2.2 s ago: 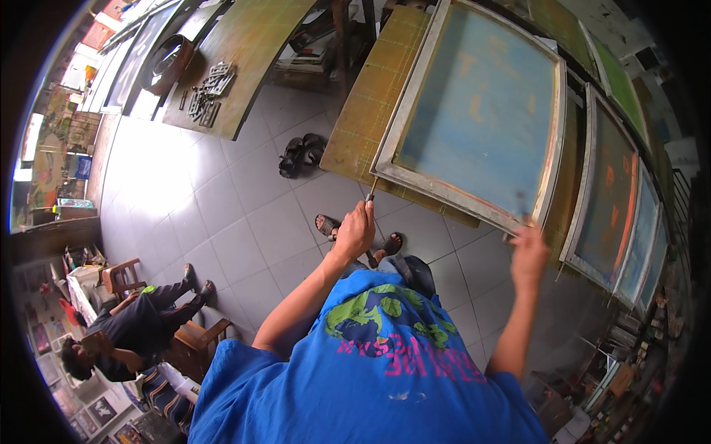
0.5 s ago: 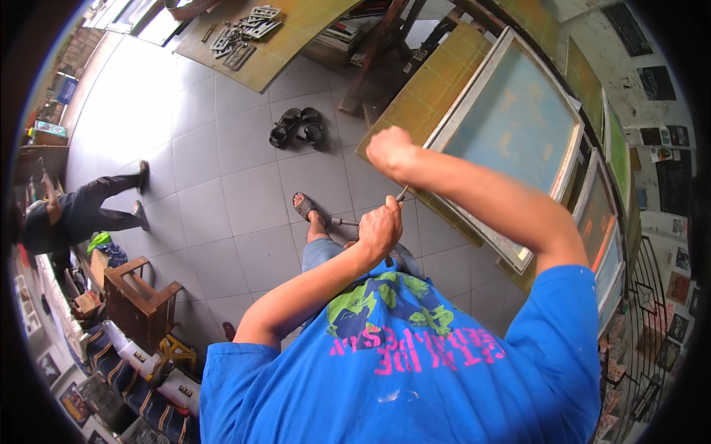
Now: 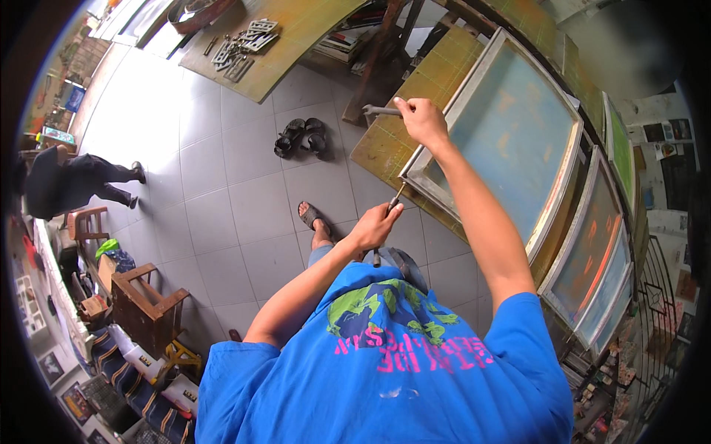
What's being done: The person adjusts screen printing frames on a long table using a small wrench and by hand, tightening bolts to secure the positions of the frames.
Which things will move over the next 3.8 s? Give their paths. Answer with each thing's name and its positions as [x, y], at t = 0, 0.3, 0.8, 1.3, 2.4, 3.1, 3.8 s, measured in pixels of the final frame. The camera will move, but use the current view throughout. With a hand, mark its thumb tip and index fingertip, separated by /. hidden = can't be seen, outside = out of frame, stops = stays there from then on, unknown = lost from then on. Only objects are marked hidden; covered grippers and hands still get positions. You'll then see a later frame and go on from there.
left hand: [400, 206]/[389, 220] [386, 200]/[387, 212] [390, 209]/[389, 215] [397, 213]/[388, 215] [399, 206]/[393, 216] [396, 209]/[393, 220] [398, 217]/[389, 221]
right hand: [394, 108]/[402, 117] [405, 134]/[412, 135] [376, 221]/[365, 221] [375, 220]/[378, 228] [380, 221]/[370, 218] [383, 223]/[374, 218] [375, 221]/[366, 224]

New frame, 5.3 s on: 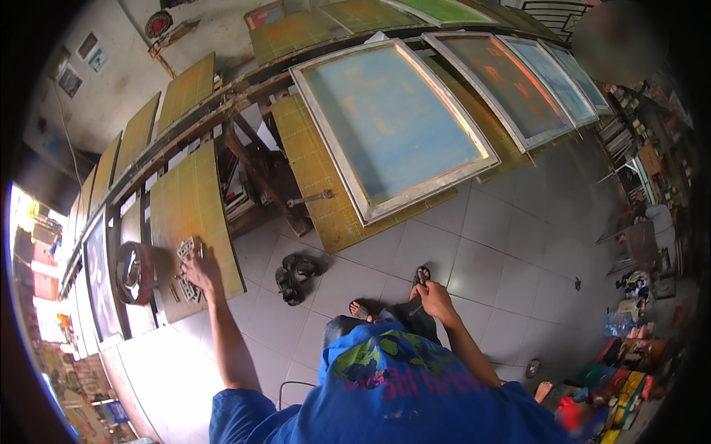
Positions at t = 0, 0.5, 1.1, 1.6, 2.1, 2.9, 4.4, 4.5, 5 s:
open-end spanner: [310, 199] [301, 199] [329, 185] [504, 184] [511, 182] [535, 186] [529, 151] [528, 151] [522, 158]
Y-shaped socket wrench: [425, 294] [462, 292] [523, 256] [529, 195] [529, 190] stops
left hand: [212, 248]/[201, 246] [298, 198]/[294, 195] [341, 193]/[337, 197] [508, 188]/[504, 192] [518, 178]/[513, 184] [529, 175]/[529, 184] [523, 168]/[531, 184] stops
right hand: [418, 285]/[420, 291] [459, 283]/[459, 283] [522, 242]/[521, 244] [528, 185]/[525, 187] [525, 182]/[523, 185] [531, 165]/[527, 174] [536, 150]/[537, 148] [536, 150]/[536, 148] [529, 158]/[532, 156]

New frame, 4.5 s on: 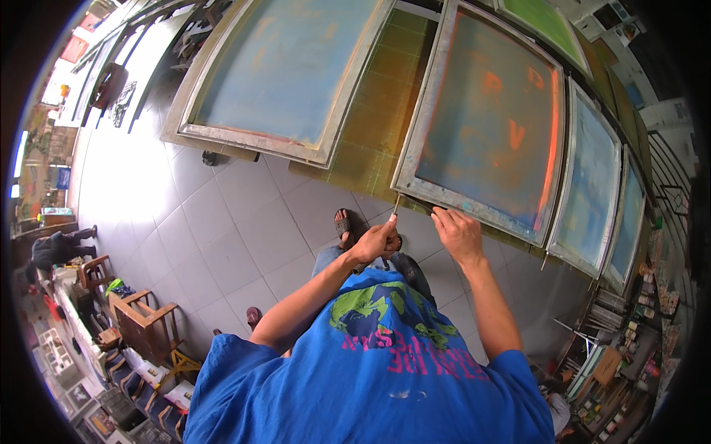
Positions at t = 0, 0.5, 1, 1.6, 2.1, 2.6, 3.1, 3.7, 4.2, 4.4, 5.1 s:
open-end spanner: [422, 204] [413, 204] [413, 203] [395, 168] [378, 137] stops
left hand: [393, 214]/[388, 239] [394, 214]/[387, 239] [399, 215]/[393, 245] [395, 211]/[386, 233] [397, 214]/[398, 231] [393, 222]/[387, 230] [395, 222]/[391, 228] [399, 217]/[394, 225] [400, 221]/[390, 223] [399, 219]/[397, 227] [397, 208]/[402, 217]
right hand: [436, 215]/[441, 213] [422, 215]/[433, 217] [420, 209]/[434, 219] [381, 173]/[381, 175] [386, 124]/[401, 135] [394, 240]/[393, 242] [386, 235]/[380, 238] [384, 230]/[376, 231] stops

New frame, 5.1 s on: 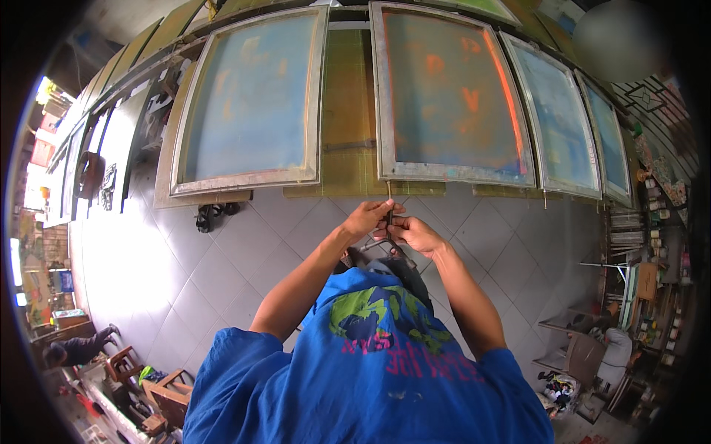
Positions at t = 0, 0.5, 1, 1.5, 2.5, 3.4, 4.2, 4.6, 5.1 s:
Y-shaped socket wrench: [390, 239] [383, 237] [388, 242] [381, 246] [329, 266] [189, 229] [168, 244] [200, 259] [273, 262]
long metal bolt: [390, 191] [382, 194] [378, 194] [376, 195] [253, 207] [113, 226] hidden hidden hidden
left hand: [391, 201]/[399, 210] [391, 209]/[380, 217] [387, 204]/[379, 206] [380, 204]/[372, 208] [258, 216]/[263, 220] [115, 229]/[117, 232] [108, 183]/[115, 177] [201, 255]/[220, 245] [280, 253]/[291, 268]
right hand: [388, 226]/[379, 228] [382, 229]/[373, 232] [378, 234]/[383, 241] [379, 231]/[372, 239] [319, 265]/[326, 265] [181, 236]/[187, 238] [161, 239]/[168, 243] [201, 251]/[209, 255] [312, 238]/[322, 238]

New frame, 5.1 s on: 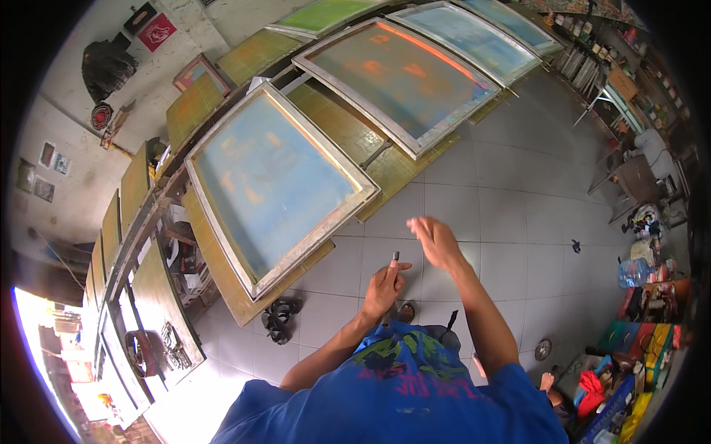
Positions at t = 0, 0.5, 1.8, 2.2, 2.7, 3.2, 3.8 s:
open-end spanner: [375, 154] [364, 158] [472, 78] [473, 89] [483, 77] [508, 98] [503, 99]
Y-shaped socket wrench: [391, 277] [398, 204] [385, 165] [384, 178] [393, 182] [514, 146] [519, 144]
orange-stained screen printing frame: [397, 80] [397, 80] [398, 79] [393, 90] [392, 88] [398, 100] [398, 100]
left hand: [393, 262]/[407, 273] [398, 188]/[412, 197] [395, 144]/[379, 158] [388, 158]/[376, 171] [383, 154]/[378, 176] [503, 127]/[509, 141] [504, 127]/[515, 139]
right hand: [409, 228]/[414, 226] [376, 161]/[372, 153] [469, 84]/[476, 83] [469, 95]/[472, 92] [478, 80]/[478, 81] [514, 102]/[510, 102] [506, 101]/[502, 101]

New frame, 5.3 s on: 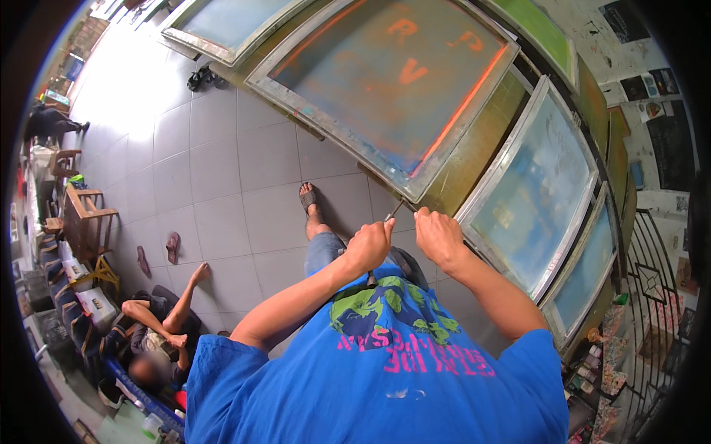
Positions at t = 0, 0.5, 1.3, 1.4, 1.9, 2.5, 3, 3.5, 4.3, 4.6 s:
open-end spanner: [411, 206] [428, 192] [454, 169] stops
left hand: [392, 222]/[381, 240] [398, 232]/[383, 240] [384, 222]/[379, 232] [385, 223]/[379, 233] [386, 222]/[392, 233] [404, 211]/[398, 221] [398, 205]/[393, 213] [398, 208]/[384, 208] stops
right hand: [418, 217]/[426, 224] [400, 194]/[400, 193] [442, 181]/[458, 168] [429, 205]/[442, 192] [375, 239]/[363, 239] [372, 235]/[372, 240] [373, 231]/[367, 234] [371, 227]/[365, 225] stops

